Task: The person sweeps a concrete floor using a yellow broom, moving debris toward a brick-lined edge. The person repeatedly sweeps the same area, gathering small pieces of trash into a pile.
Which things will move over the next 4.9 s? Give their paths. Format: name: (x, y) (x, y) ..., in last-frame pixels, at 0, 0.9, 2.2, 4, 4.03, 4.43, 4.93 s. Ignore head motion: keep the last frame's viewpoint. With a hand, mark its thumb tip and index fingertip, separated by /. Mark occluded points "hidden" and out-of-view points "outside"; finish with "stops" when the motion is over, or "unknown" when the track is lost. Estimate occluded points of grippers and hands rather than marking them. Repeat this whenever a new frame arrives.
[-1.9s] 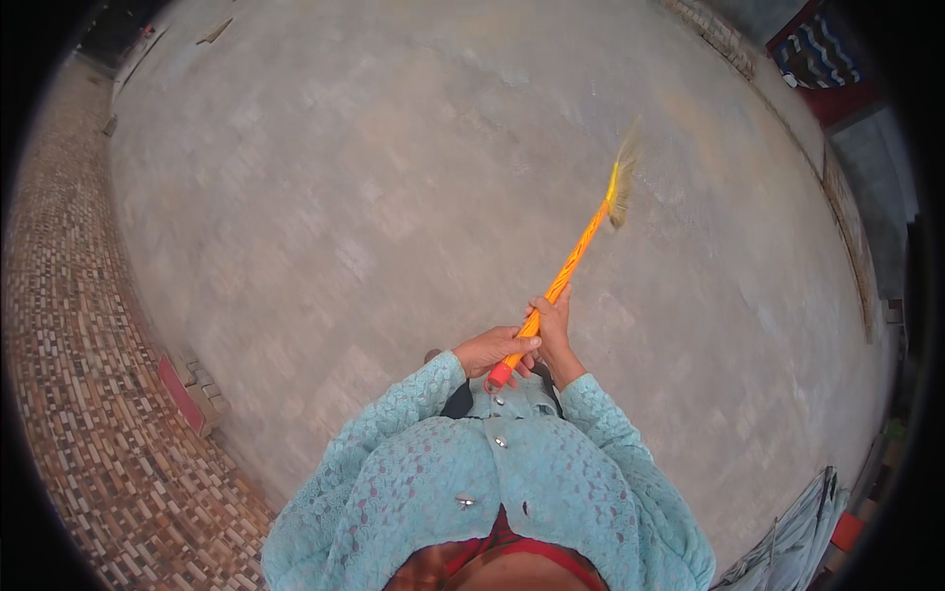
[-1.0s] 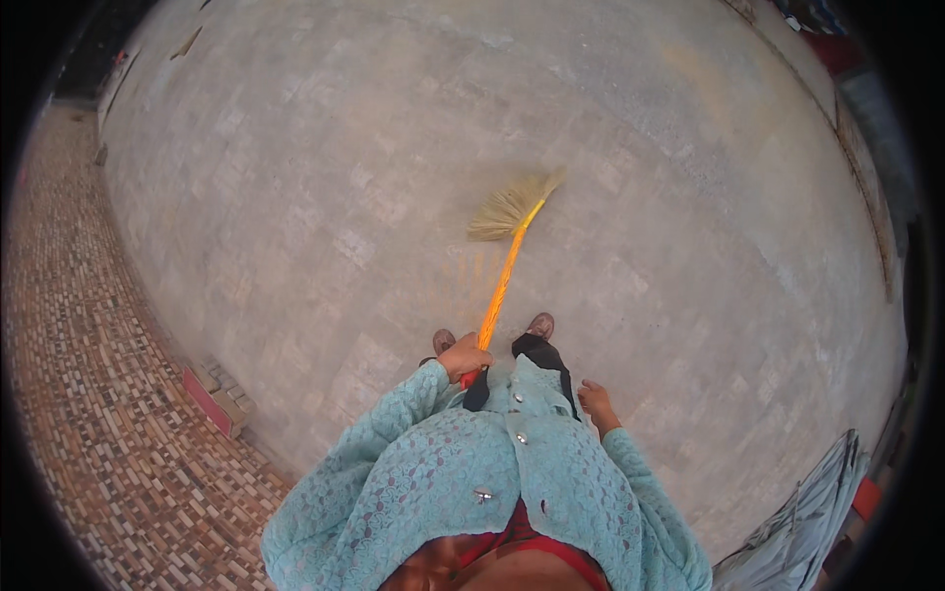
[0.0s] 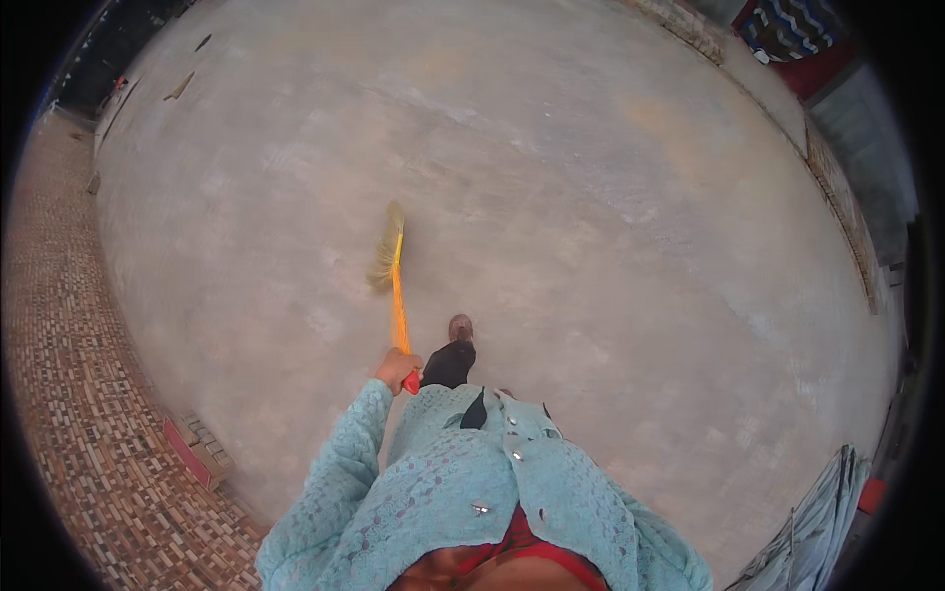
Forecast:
yellow broom with orange handle: (397, 300) (478, 175) (542, 173) (517, 29) (509, 21) (406, 35) (472, 47)
left hand: (422, 363)/(415, 360) (459, 275)/(453, 269) (541, 248)/(527, 242) (487, 66)/(486, 68) (485, 61)/(484, 63) (419, 75)/(411, 75) (436, 75)/(440, 80)
right hand: (551, 430)/(557, 424) (589, 353)/(591, 356) (606, 344)/(602, 345) (610, 97)/(608, 99) (602, 89)/(599, 91) (507, 62)/(503, 68) (546, 134)/(546, 135)

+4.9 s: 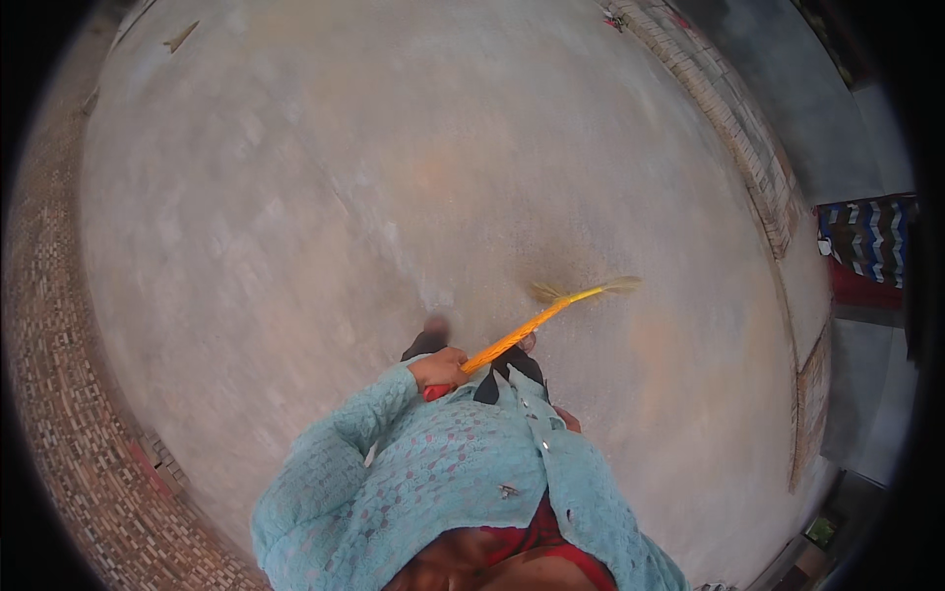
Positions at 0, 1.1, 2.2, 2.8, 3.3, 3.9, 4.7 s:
yellow broom with orange handle: (530, 327) (612, 276) (578, 325) (671, 358) (638, 326) (668, 245) (652, 225)
left hand: (463, 384)/(467, 370) (577, 335)/(571, 328) (480, 312)/(474, 310) (493, 291)/(486, 286) (473, 293)/(465, 289) (485, 256)/(478, 255) (485, 248)/(478, 250)
right hand: (555, 415)/(557, 404) (597, 356)/(589, 353) (597, 361)/(586, 355) (655, 387)/(655, 378) (640, 354)/(636, 350) (669, 292)/(665, 284) (668, 253)/(662, 250)

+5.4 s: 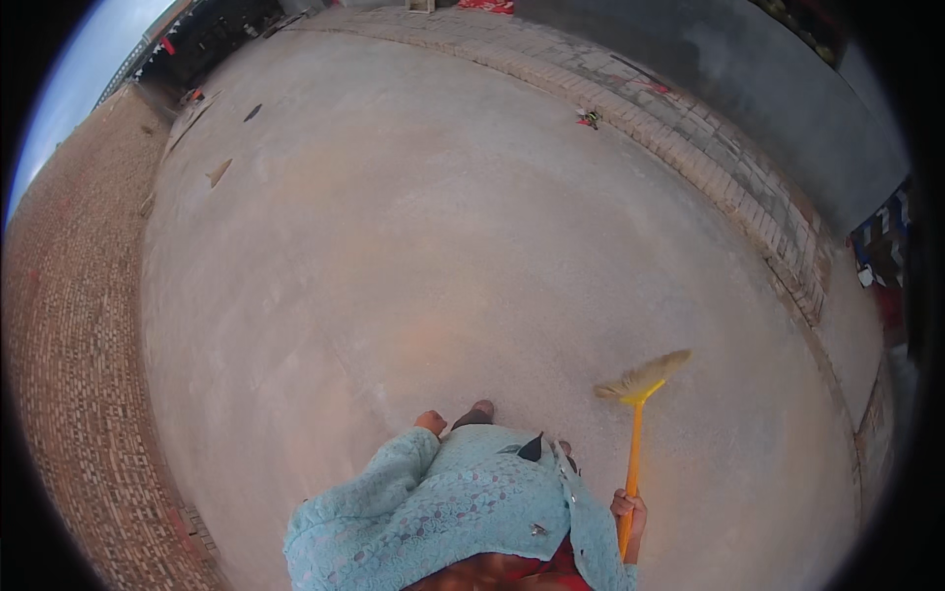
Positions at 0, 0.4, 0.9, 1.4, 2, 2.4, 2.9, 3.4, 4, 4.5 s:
yellow broom with orange handle: (636, 436) (599, 447) (666, 481) (614, 434) (667, 500) (703, 456) (669, 383) (754, 440) (735, 348) (787, 420)
left hand: (443, 424)/(440, 423) (443, 416)/(441, 414) (448, 403)/(447, 404) (457, 398)/(455, 397) (470, 409)/(469, 407) (479, 407)/(478, 404) (484, 397)/(482, 395) (588, 345)/(585, 345) (624, 326)/(618, 325) (828, 335)/(829, 339)
right hand: (631, 495)/(628, 487) (604, 487)/(603, 479) (634, 505)/(646, 497) (606, 473)/(605, 463) (651, 518)/(657, 513) (670, 508)/(682, 489) (671, 421)/(670, 412) (742, 460)/(746, 454) (737, 383)/(735, 375) (777, 443)/(777, 440)

